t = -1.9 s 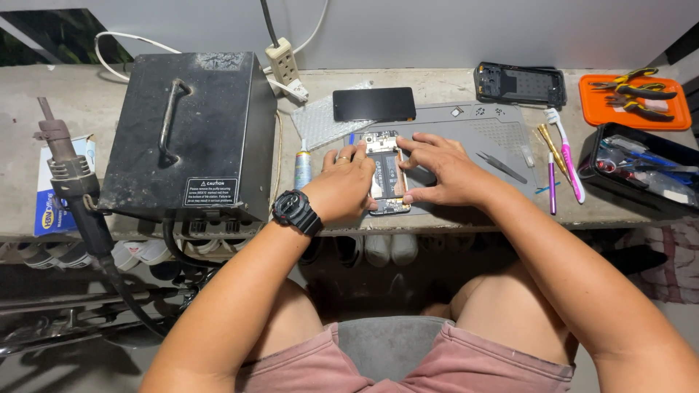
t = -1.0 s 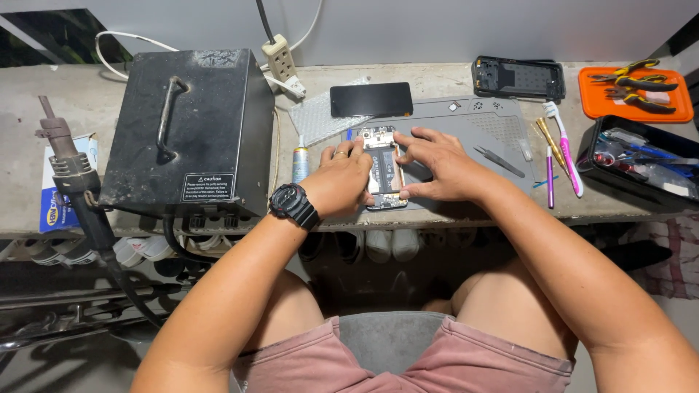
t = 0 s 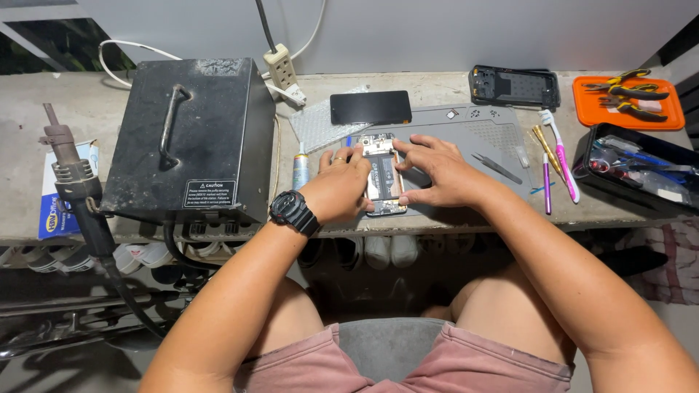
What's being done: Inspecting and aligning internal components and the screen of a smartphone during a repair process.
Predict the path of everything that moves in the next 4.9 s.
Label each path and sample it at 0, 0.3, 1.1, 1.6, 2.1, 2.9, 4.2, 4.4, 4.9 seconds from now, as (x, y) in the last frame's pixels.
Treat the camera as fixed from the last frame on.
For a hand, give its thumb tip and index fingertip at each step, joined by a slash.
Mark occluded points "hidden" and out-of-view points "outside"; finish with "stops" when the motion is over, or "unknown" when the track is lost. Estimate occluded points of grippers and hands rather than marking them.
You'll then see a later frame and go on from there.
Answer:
left hand: (370, 208)/(360, 178) (370, 209)/(361, 178) (370, 208)/(364, 174) (373, 209)/(382, 165) (374, 208)/(386, 174) (374, 208)/(393, 165) (373, 208)/(395, 170) stops
right hand: (399, 204)/(404, 173) (398, 205)/(404, 174) (399, 205)/(404, 173) (398, 205)/(404, 174) (400, 204)/(403, 173) (399, 203)/(400, 168) (397, 206)/(390, 152) (396, 205)/(388, 152) (389, 176)/(391, 159)

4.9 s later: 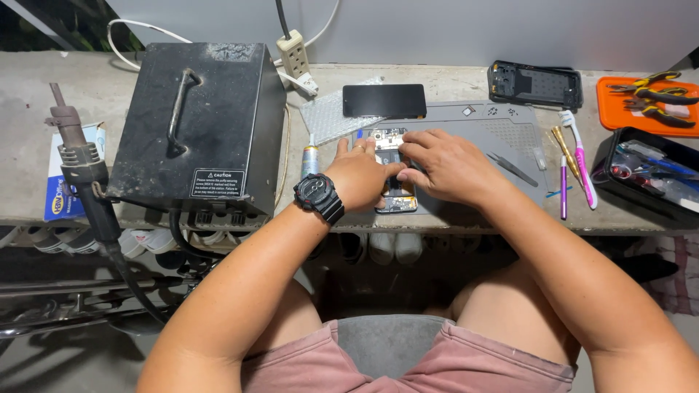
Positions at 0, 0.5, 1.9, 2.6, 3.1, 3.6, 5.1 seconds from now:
right hand: (400, 173)/(403, 155) (403, 179)/(404, 139) (407, 167)/(404, 144) (404, 139)/(406, 139) stops

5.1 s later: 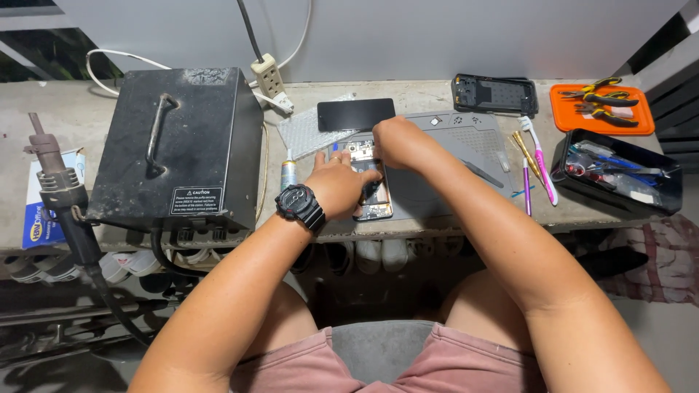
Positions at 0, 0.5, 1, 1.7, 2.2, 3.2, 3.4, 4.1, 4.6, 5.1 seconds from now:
right hand: (383, 150)/(381, 149) (382, 152)/(380, 148) (381, 152)/(380, 148) (376, 155)/(382, 151) (377, 152)/(381, 149) (384, 197)/(372, 153) (383, 211)/(370, 157) (385, 218)/(370, 157) stops

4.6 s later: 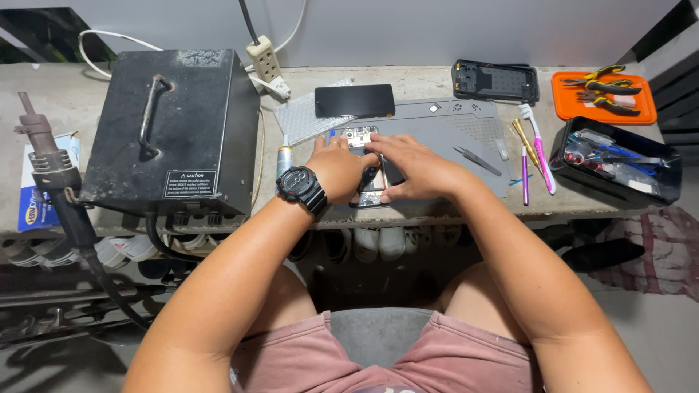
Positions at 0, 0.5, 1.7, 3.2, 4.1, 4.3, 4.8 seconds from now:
left hand: (355, 201)/(376, 162) (355, 200)/(375, 161) (355, 199)/(377, 160) (358, 201)/(377, 162) (357, 200)/(376, 162) (357, 201)/(376, 162) (354, 191)/(352, 147)
right hand: (382, 203)/(366, 144) (383, 203)/(368, 144) (382, 204)/(370, 139) (382, 205)/(372, 143) (381, 204)/(369, 142) (376, 187)/(372, 145) (376, 187)/(379, 149)

